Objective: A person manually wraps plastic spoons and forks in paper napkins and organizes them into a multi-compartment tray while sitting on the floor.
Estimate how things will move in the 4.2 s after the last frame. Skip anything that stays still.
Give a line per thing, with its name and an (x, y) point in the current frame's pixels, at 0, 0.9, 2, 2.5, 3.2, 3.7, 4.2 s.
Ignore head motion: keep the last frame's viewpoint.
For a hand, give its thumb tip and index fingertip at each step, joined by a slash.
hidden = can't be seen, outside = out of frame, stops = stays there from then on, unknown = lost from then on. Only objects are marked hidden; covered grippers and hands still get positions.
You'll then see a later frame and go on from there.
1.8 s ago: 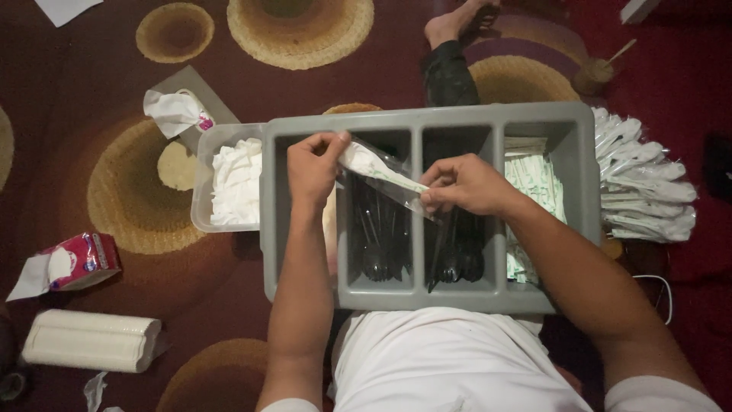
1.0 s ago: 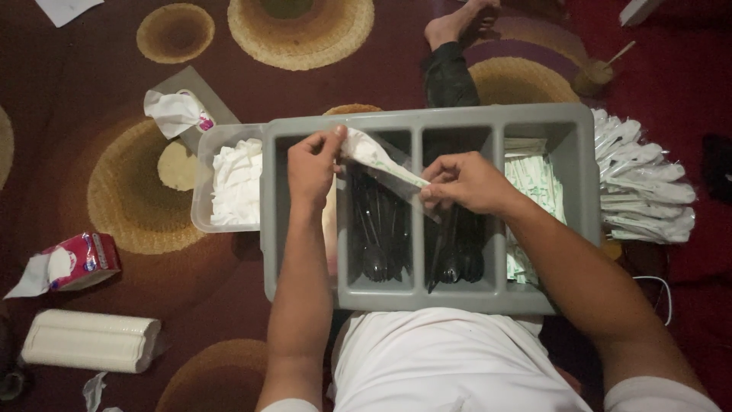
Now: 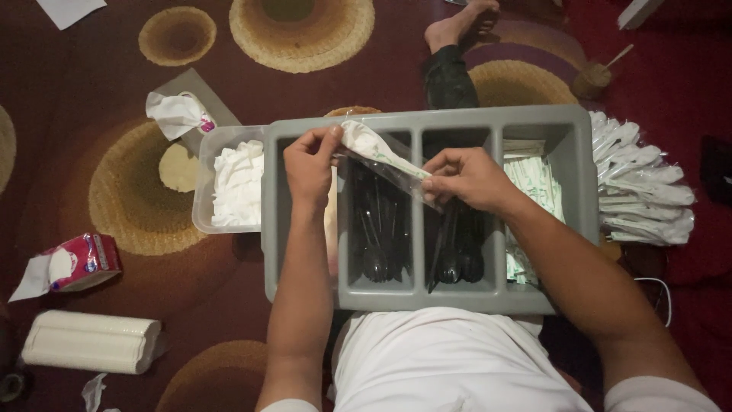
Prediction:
left hand: (339, 128)/(341, 134) (332, 126)/(337, 132) (343, 128)/(348, 135) (347, 130)/(350, 139) (367, 141)/(367, 147) (337, 125)/(344, 132) (321, 122)/(328, 128)

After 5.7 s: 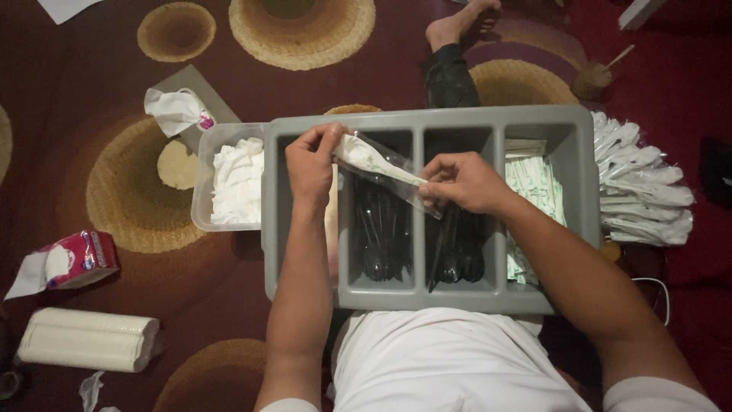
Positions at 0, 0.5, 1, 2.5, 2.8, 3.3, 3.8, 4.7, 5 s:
napkin-wrapped cutlery in clear plastic sleeve: (381, 166) (379, 166) (379, 167) (380, 169) (383, 161) (539, 179) (655, 193) hidden hidden
left hand: (341, 126)/(346, 127) (334, 120)/(342, 127) (329, 120)/(337, 127) (343, 128)/(346, 132) (304, 119)/(318, 125) (366, 147)/(360, 126) (363, 152)/(358, 127) (359, 153)/(349, 122) (361, 154)/(351, 124)
right hand: (421, 194)/(419, 184) (421, 195)/(418, 185) (420, 194)/(418, 185) (419, 194)/(417, 185) (428, 189)/(426, 178) (702, 81)/(705, 88) (634, 203)/(642, 206) (564, 138)/(580, 103) (413, 104)/(419, 71)

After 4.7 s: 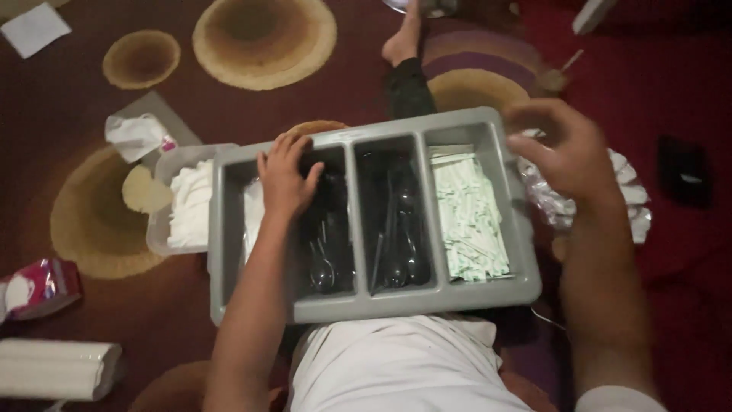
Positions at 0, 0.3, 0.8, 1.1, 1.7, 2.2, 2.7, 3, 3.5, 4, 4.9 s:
white paper napkin: hidden hidden hidden hidden hidden (192, 165) (220, 99) (371, 137) (370, 146) (362, 147) (353, 133)
left hand: (322, 166)/(309, 136) (324, 166)/(312, 138) (327, 157)/(316, 141) (228, 147)/(227, 146) (191, 183)/(199, 175) (182, 167)/(186, 167) (199, 92)/(200, 92) (351, 122)/(354, 115) (348, 156)/(335, 121) (333, 141)/(337, 134) (291, 129)/(303, 135)
right hand: (505, 141)/(517, 107) (364, 116)/(369, 84) (364, 153)/(366, 122) (372, 156)/(371, 124) (372, 153)/(372, 124) (375, 154)/(372, 124) (373, 147)/(370, 123) (389, 170)/(380, 98) (378, 147)/(383, 140) (386, 135)/(389, 130) (404, 105)/(403, 104)

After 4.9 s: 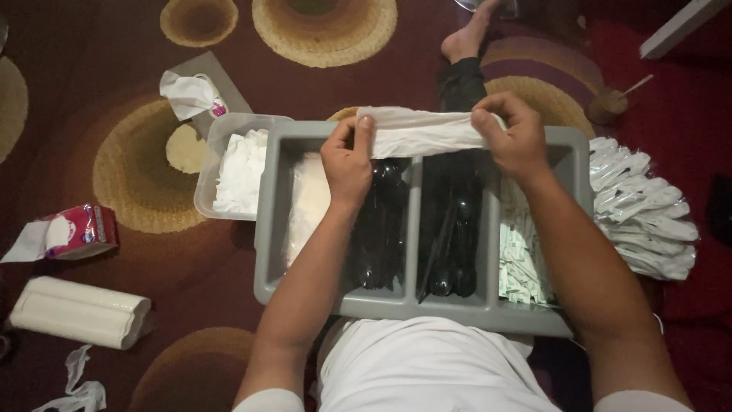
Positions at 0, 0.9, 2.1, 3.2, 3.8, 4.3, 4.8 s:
white paper napkin: (423, 132) (434, 131) (487, 224) (467, 199) (418, 167) (399, 126) (376, 114)
left hand: (364, 118)/(373, 125) (367, 133)/(370, 126) (463, 238)/(464, 223) (462, 248)/(487, 192) (422, 184)/(416, 129) (417, 157)/(379, 98) (410, 149)/(365, 94)
right hand: (479, 110)/(478, 110) (499, 100)/(496, 92) (494, 168)/(478, 164) (476, 122)/(471, 120) (509, 109)/(509, 109) (464, 223)/(450, 227) (463, 217)/(469, 223)

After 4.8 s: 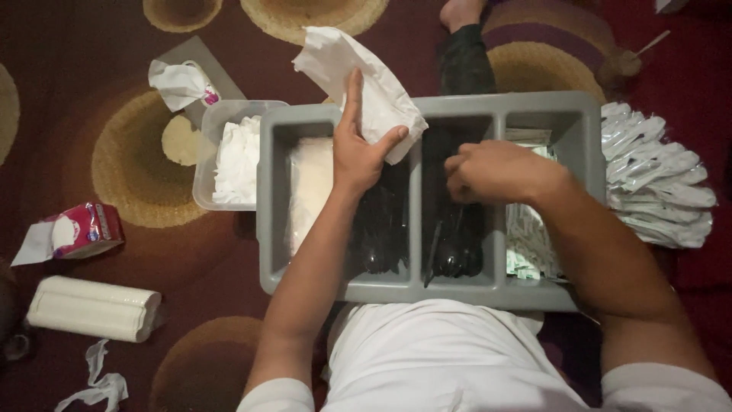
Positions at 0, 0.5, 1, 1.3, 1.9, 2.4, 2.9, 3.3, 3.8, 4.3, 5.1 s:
white paper napkin: (368, 92) (357, 78) (368, 89) (373, 96) (376, 98) (404, 102) (407, 110) (402, 117) (406, 113) (398, 123) (411, 138)
black plastic spork: hidden (420, 130) (395, 112) (394, 113) (393, 123) (416, 135) (422, 131) (421, 128) (425, 123) (421, 136) (421, 150)
left hand: (405, 126)/(355, 70) (412, 128)/(347, 69) (409, 123)/(358, 74) (396, 119)/(353, 80) (401, 123)/(368, 83) (426, 141)/(406, 96) (424, 136)/(397, 89) (424, 137)/(399, 88) (410, 130)/(372, 87) (387, 117)/(314, 74) (402, 125)/(397, 117)
right hand: (465, 195)/(471, 202) (465, 141)/(461, 128) (425, 142)/(427, 130) (424, 150)/(425, 136) (419, 151)/(435, 119) (427, 152)/(426, 120) (425, 151)/(425, 124) (427, 147)/(428, 125) (427, 138)/(428, 117) (420, 149)/(421, 127) (420, 154)/(422, 139)

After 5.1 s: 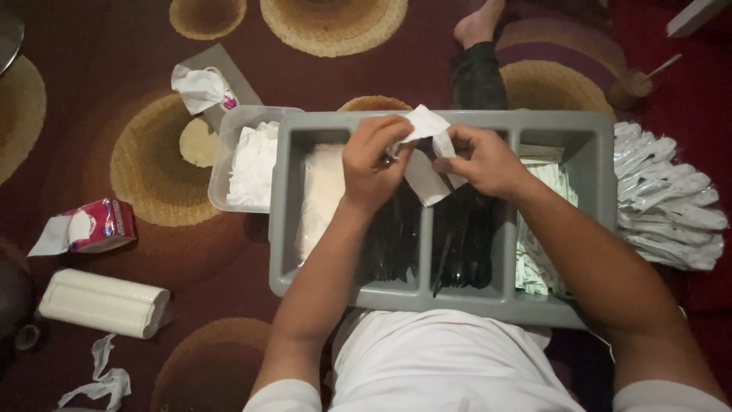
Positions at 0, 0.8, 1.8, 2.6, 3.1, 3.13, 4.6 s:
white paper napkin: (426, 149) (432, 134) (428, 141) (430, 149) (429, 145) (429, 145) (430, 155)
left hand: (418, 136)/(414, 128) (449, 172)/(442, 145) (418, 130)/(395, 101) (416, 134)/(418, 124) (419, 134)/(411, 119) (419, 134)/(411, 118) (407, 129)/(407, 123)
right hand: (433, 165)/(435, 150) (444, 158)/(446, 109) (443, 150)/(435, 122) (435, 159)/(428, 130) (432, 163)/(433, 114) (432, 163)/(436, 109) (436, 168)/(432, 119)

